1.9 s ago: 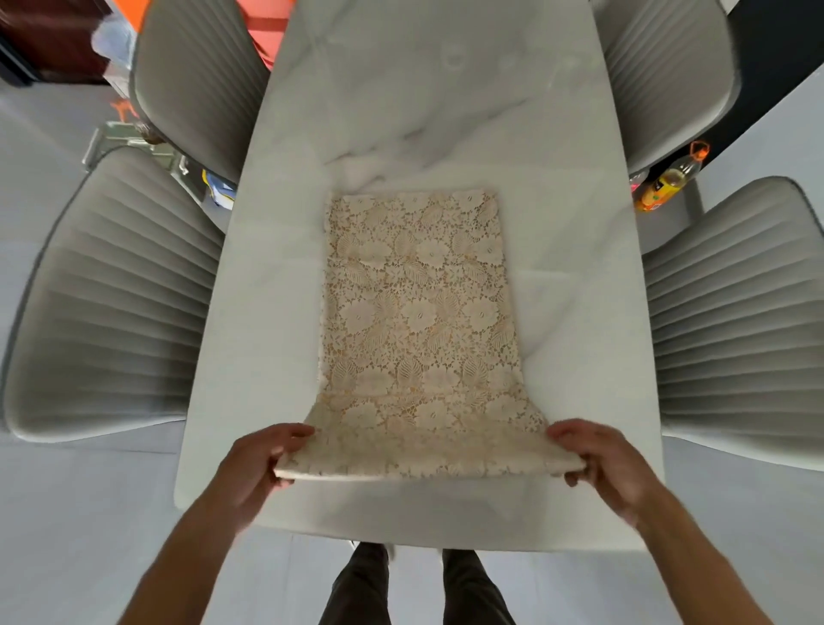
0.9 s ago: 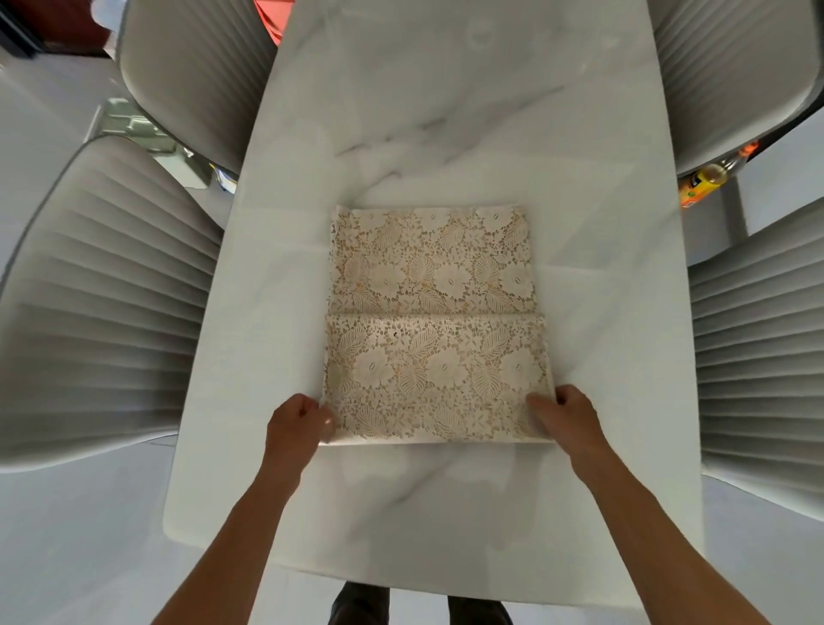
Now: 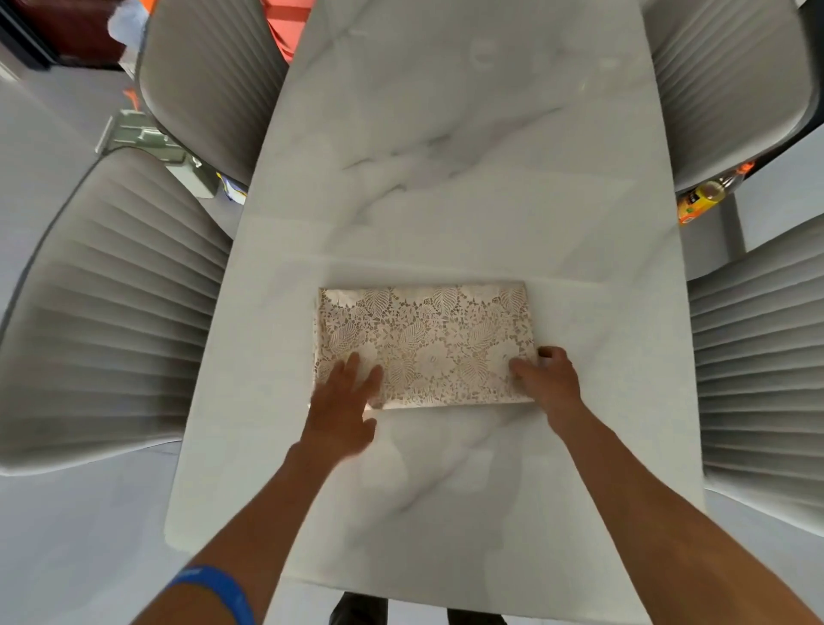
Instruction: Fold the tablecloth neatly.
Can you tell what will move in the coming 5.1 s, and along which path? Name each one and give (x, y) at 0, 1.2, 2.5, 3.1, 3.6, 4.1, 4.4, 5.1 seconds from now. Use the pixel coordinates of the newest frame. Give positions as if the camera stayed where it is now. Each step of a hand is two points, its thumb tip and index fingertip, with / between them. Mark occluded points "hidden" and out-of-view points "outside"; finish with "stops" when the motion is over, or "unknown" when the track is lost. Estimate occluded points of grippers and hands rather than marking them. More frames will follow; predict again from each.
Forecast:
cream lace tablecloth: (425, 347) (457, 364) (454, 400) (438, 440) (437, 404) (438, 399) stops
left hand: (376, 416)/(378, 367) (425, 435)/(404, 444) (404, 506)/(413, 464) (369, 529)/(394, 497) (394, 454)/(392, 466) (376, 425)/(371, 451) (373, 430)/(368, 458) (357, 453)/(405, 410)
right hand: (510, 368)/(524, 364) (511, 475)/(511, 436) (530, 487)/(507, 471) (503, 526)/(484, 491) (493, 445)/(492, 465) (497, 425)/(498, 450) (458, 448)/(454, 426) (479, 453)/(461, 413)

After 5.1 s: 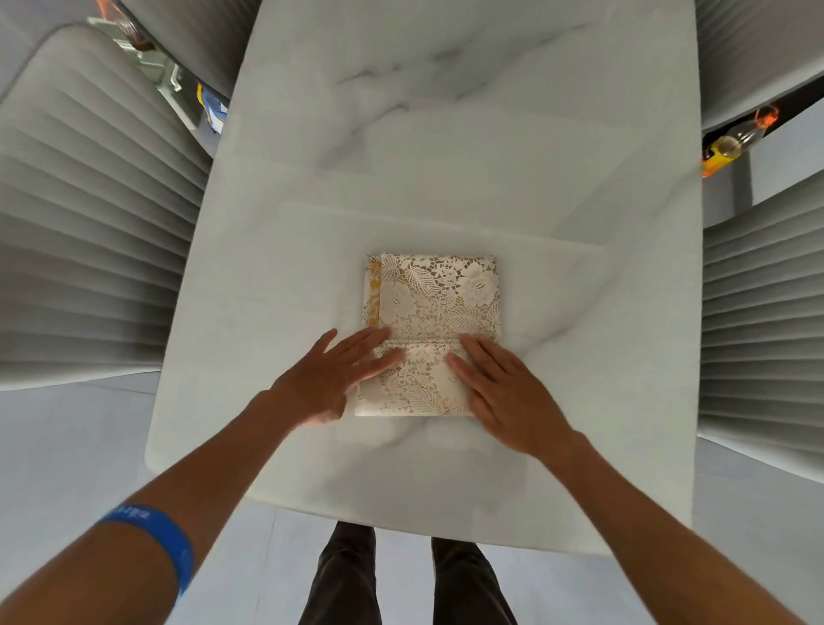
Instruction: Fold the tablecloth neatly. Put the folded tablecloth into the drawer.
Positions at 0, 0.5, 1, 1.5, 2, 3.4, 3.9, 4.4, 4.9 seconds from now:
cream lace tablecloth: (430, 335) (435, 330) (437, 288) (436, 288) (428, 340) (414, 361) (220, 498) outside outside
left hand: (347, 389)/(399, 345) (377, 374)/(387, 329) (381, 298)/(378, 301) (386, 299)/(369, 319) (402, 318)/(378, 305) (410, 406)/(402, 401) (109, 473)/(72, 438) outside outside
right hand: (475, 391)/(458, 351) (497, 401)/(483, 335) (490, 293)/(490, 312) (503, 286)/(511, 293) (434, 306)/(444, 319) (431, 405)/(439, 366) (261, 457)/(267, 372) outside outside

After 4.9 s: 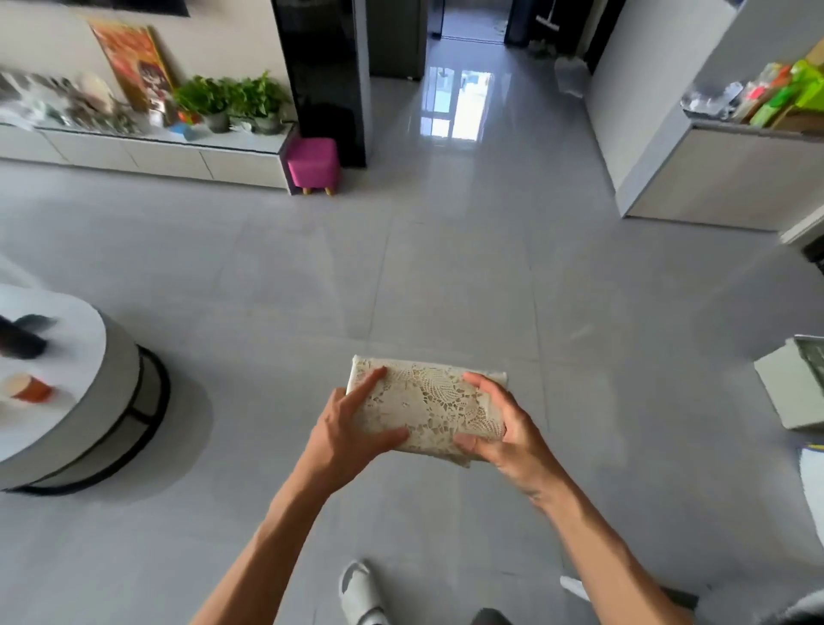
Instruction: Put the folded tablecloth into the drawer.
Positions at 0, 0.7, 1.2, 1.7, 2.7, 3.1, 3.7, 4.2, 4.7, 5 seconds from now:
cream lace tablecloth: (426, 407) (262, 168) (181, 82) (170, 57) (207, 165) (210, 188) (201, 178) (210, 155) (226, 163) (236, 178)
beige cabinet drawer: (245, 169) (245, 169) (245, 169) (245, 169) (245, 169) (245, 169) (245, 169) (243, 177) (225, 183) (225, 183)
left hand: (408, 432)/(385, 367) (246, 183)/(227, 156) (171, 97)/(159, 81) (159, 65)/(154, 58) (198, 164)/(204, 167) (202, 187)/(209, 187) (192, 177)/(199, 176) (197, 154)/(203, 149) (214, 163)/(220, 161) (222, 181)/(227, 181)
right hand: (451, 440)/(460, 381) (289, 171)/(278, 146) (210, 97)/(202, 78) (192, 69)/(187, 55) (230, 168)/(230, 167) (265, 180)/(260, 187) (246, 184)/(244, 187) (245, 162)/(240, 166) (239, 166)/(240, 166) (249, 179)/(249, 178)

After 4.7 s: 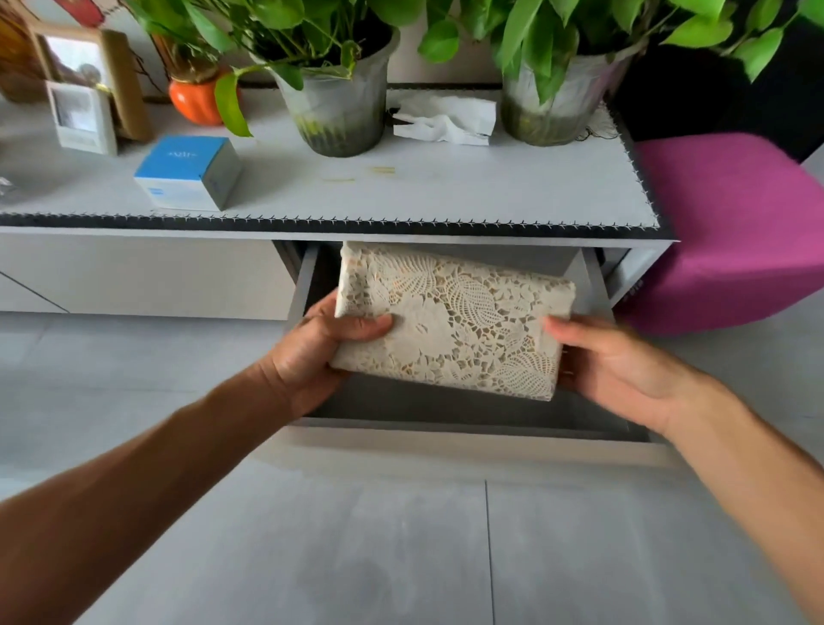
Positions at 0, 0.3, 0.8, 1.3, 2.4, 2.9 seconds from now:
cream lace tablecloth: (451, 322) (453, 353) (442, 353) (440, 349) (440, 349) hidden
beige cabinet drawer: (466, 436) (466, 436) (466, 436) (466, 436) (459, 303) (456, 281)
left hand: (392, 330)/(401, 300) (388, 367)/(401, 354) (380, 369)/(376, 327) (397, 432)/(398, 397) (340, 329)/(395, 296) (335, 311)/(383, 270)
right hand: (532, 337)/(507, 321) (507, 349)/(497, 338) (499, 363)/(493, 346) (472, 450)/(446, 388) (557, 353)/(514, 305) (538, 345)/(510, 283)

